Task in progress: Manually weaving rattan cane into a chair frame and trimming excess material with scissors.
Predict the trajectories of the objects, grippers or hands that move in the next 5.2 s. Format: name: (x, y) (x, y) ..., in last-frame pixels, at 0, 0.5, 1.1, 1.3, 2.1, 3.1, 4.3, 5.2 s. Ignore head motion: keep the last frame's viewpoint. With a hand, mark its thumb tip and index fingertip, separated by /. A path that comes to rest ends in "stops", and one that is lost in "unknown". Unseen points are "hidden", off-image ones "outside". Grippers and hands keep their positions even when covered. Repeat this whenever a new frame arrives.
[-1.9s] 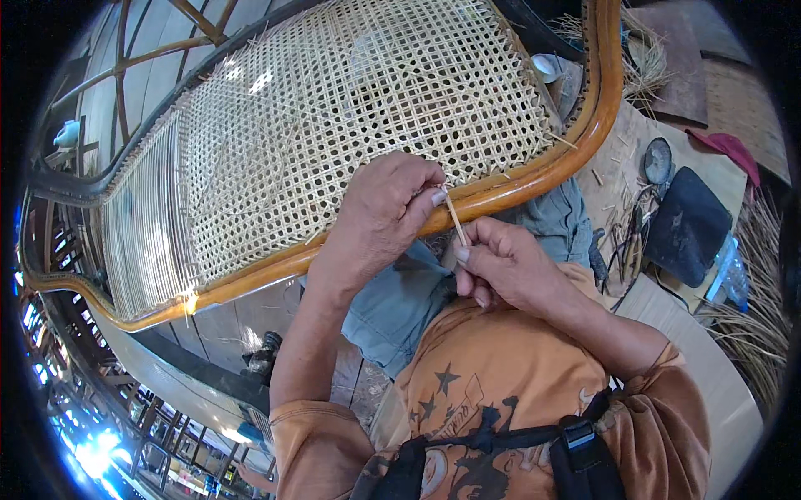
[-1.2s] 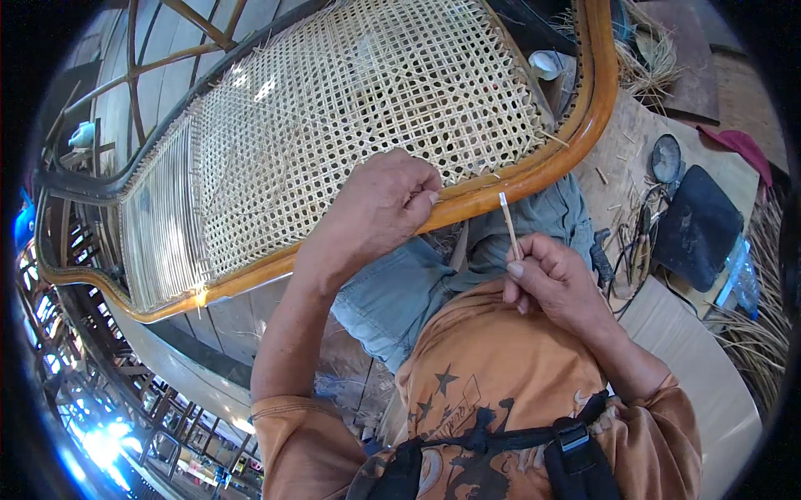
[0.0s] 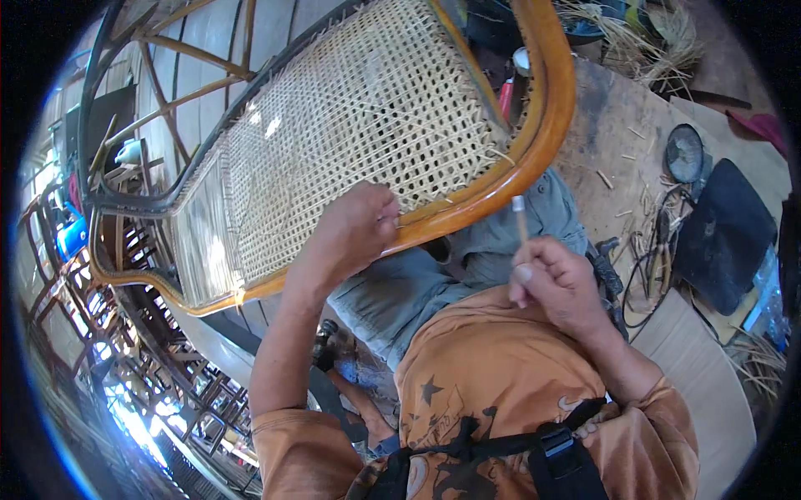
thin wooden stick with white glue tip: (522, 227) (556, 222) (573, 216) (581, 213) hidden hidden (571, 59) hidden
left hand: (384, 218)/(383, 212) (383, 212)/(382, 200) (385, 211)/(378, 194) (386, 222)/(376, 208) (392, 227)/(393, 219) (382, 215)/(365, 218) (398, 213)/(393, 207) (394, 196)/(384, 189)
right hand: (519, 268)/(514, 265) (545, 259)/(540, 259) (558, 258)/(552, 252) (569, 251)/(561, 245) (590, 232)/(584, 225) (608, 131)/(605, 137) (601, 86)/(598, 77) (416, 196)/(418, 184)

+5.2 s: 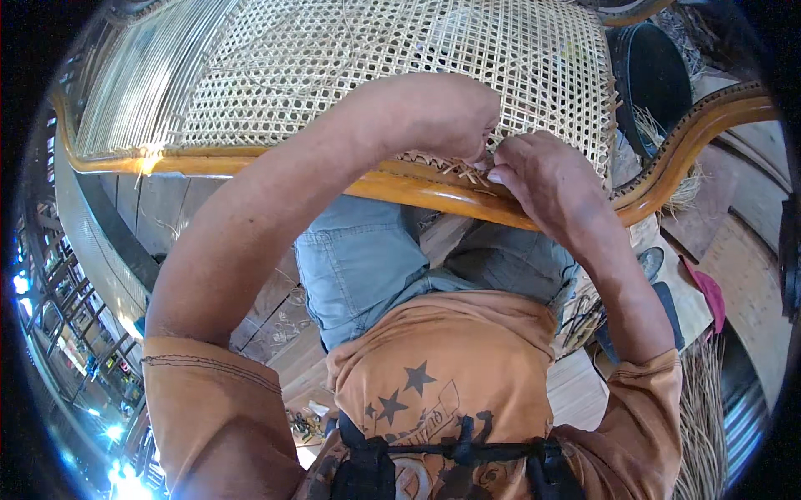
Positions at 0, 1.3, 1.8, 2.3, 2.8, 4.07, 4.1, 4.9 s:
metal awl: hidden hidden hidden hidden (547, 158) (597, 153) (576, 155) (526, 170)
left hand: (475, 156)/(461, 141) (456, 163)/(437, 137) (470, 151)/(444, 135) (469, 164)/(440, 132) (475, 169)/(448, 139) (470, 165)/(444, 141) (471, 164)/(441, 141) (457, 165)/(436, 135)
right hand: (500, 174)/(508, 165) (537, 163)/(525, 149) (570, 305)/(576, 300) (715, 283)/(701, 253) (637, 89)/(611, 92) (700, 87)/(651, 82) (695, 96)/(653, 99) (605, 86)/(569, 120)

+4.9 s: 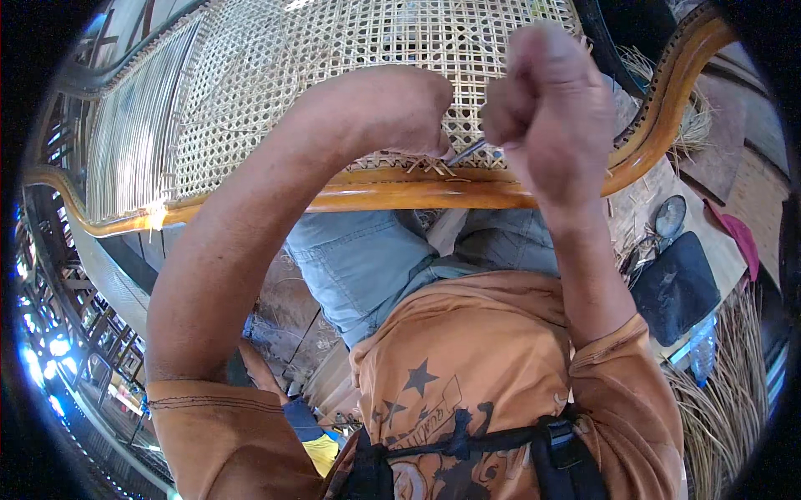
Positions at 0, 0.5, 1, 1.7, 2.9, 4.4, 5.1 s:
metal awl: (476, 147) (542, 130) (515, 136) (552, 145) (599, 157) (530, 139) (486, 124)
left hand: (431, 152)/(406, 127) (467, 151)/(412, 133) (468, 153)/(420, 127) (475, 155)/(415, 131) (491, 194)/(507, 153) (465, 266)/(466, 238) (457, 253)/(461, 234)
right hand: (538, 26)/(513, 78) (639, 17)/(606, 39) (573, 22)/(549, 58) (651, 44)/(615, 64) (713, 92)/(669, 109) (623, 44)/(587, 80) (538, 39)/(515, 60)

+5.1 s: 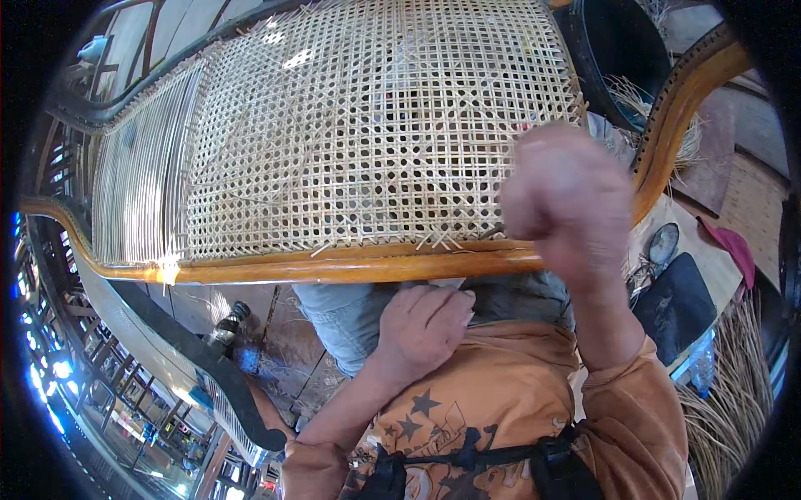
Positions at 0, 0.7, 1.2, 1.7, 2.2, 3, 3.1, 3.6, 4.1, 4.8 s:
metal awl: (496, 231) (507, 209) (565, 282) (587, 316) hidden hidden hidden hidden hidden hidden
narrow dark-bladed knife: hidden hidden hidden hidden hidden (505, 258) (505, 251) (513, 267) (509, 257) (486, 254)
left hand: (464, 310)/(467, 294) (452, 219)/(438, 211) (464, 211)/(442, 199) (387, 247)/(385, 231) (422, 258)/(414, 236) (432, 248)/(433, 236) (439, 265)/(432, 252) (435, 252)/(435, 229) (434, 256)/(432, 232) (445, 249)/(427, 223)
right hand: (549, 147)/(525, 160) (584, 90)/(554, 125) (722, 100)/(662, 107) (614, 300)/(611, 294) (594, 325)/(591, 315) (536, 283)/(532, 263) (536, 277)/(534, 256) (545, 292)/(541, 273) (543, 282)/(538, 265) (514, 278)/(517, 269)

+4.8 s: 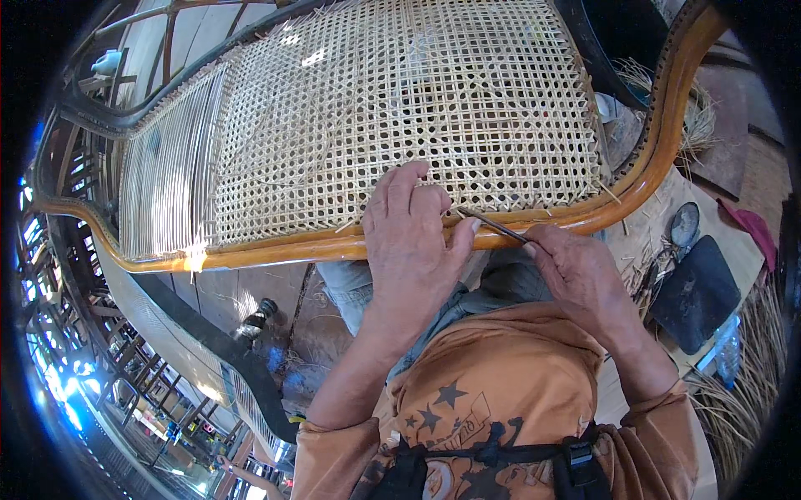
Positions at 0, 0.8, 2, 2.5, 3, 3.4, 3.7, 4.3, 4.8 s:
narrow dark-bladed knife: (503, 230) (497, 237) (496, 240) (493, 237) (533, 246) (547, 224) (510, 223) (514, 237) (517, 239)
left hand: (463, 226)/(443, 201) (450, 225)/(449, 202) (448, 211)/(450, 199) (444, 214)/(455, 200) (440, 219)/(451, 209) (454, 226)/(462, 197) (431, 206)/(437, 179) (434, 214)/(441, 193) (452, 207)/(467, 197)
right hand: (532, 251)/(534, 244) (523, 259)/(519, 246) (518, 262)/(516, 257) (515, 259)/(512, 260) (554, 275)/(552, 266) (568, 261)/(564, 237) (548, 266)/(532, 231) (565, 281)/(544, 246) (552, 265)/(545, 247)

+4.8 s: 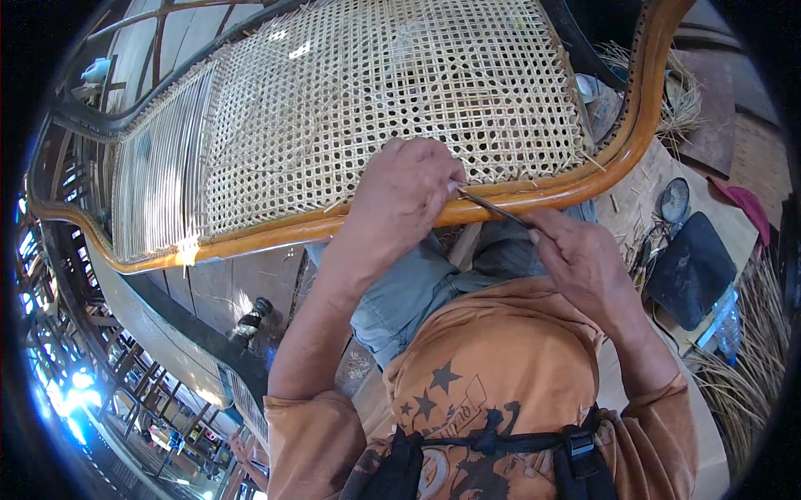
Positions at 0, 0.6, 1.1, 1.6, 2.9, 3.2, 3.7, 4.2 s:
narrow dark-bladed knife: (503, 212) (473, 157) (465, 157) (509, 169) (500, 225) (510, 229) (500, 226) (502, 227)
left hand: (437, 184)/(451, 173) (442, 167)/(452, 155) (448, 166)/(458, 156) (453, 181)/(458, 169) (437, 183)/(426, 175) (437, 186)/(425, 181) (439, 185)/(426, 182) (450, 196)/(445, 187)
right hand: (540, 237)/(532, 219) (479, 187)/(498, 185) (476, 178)/(478, 171) (507, 191)/(510, 183) (512, 244)/(517, 235) stops

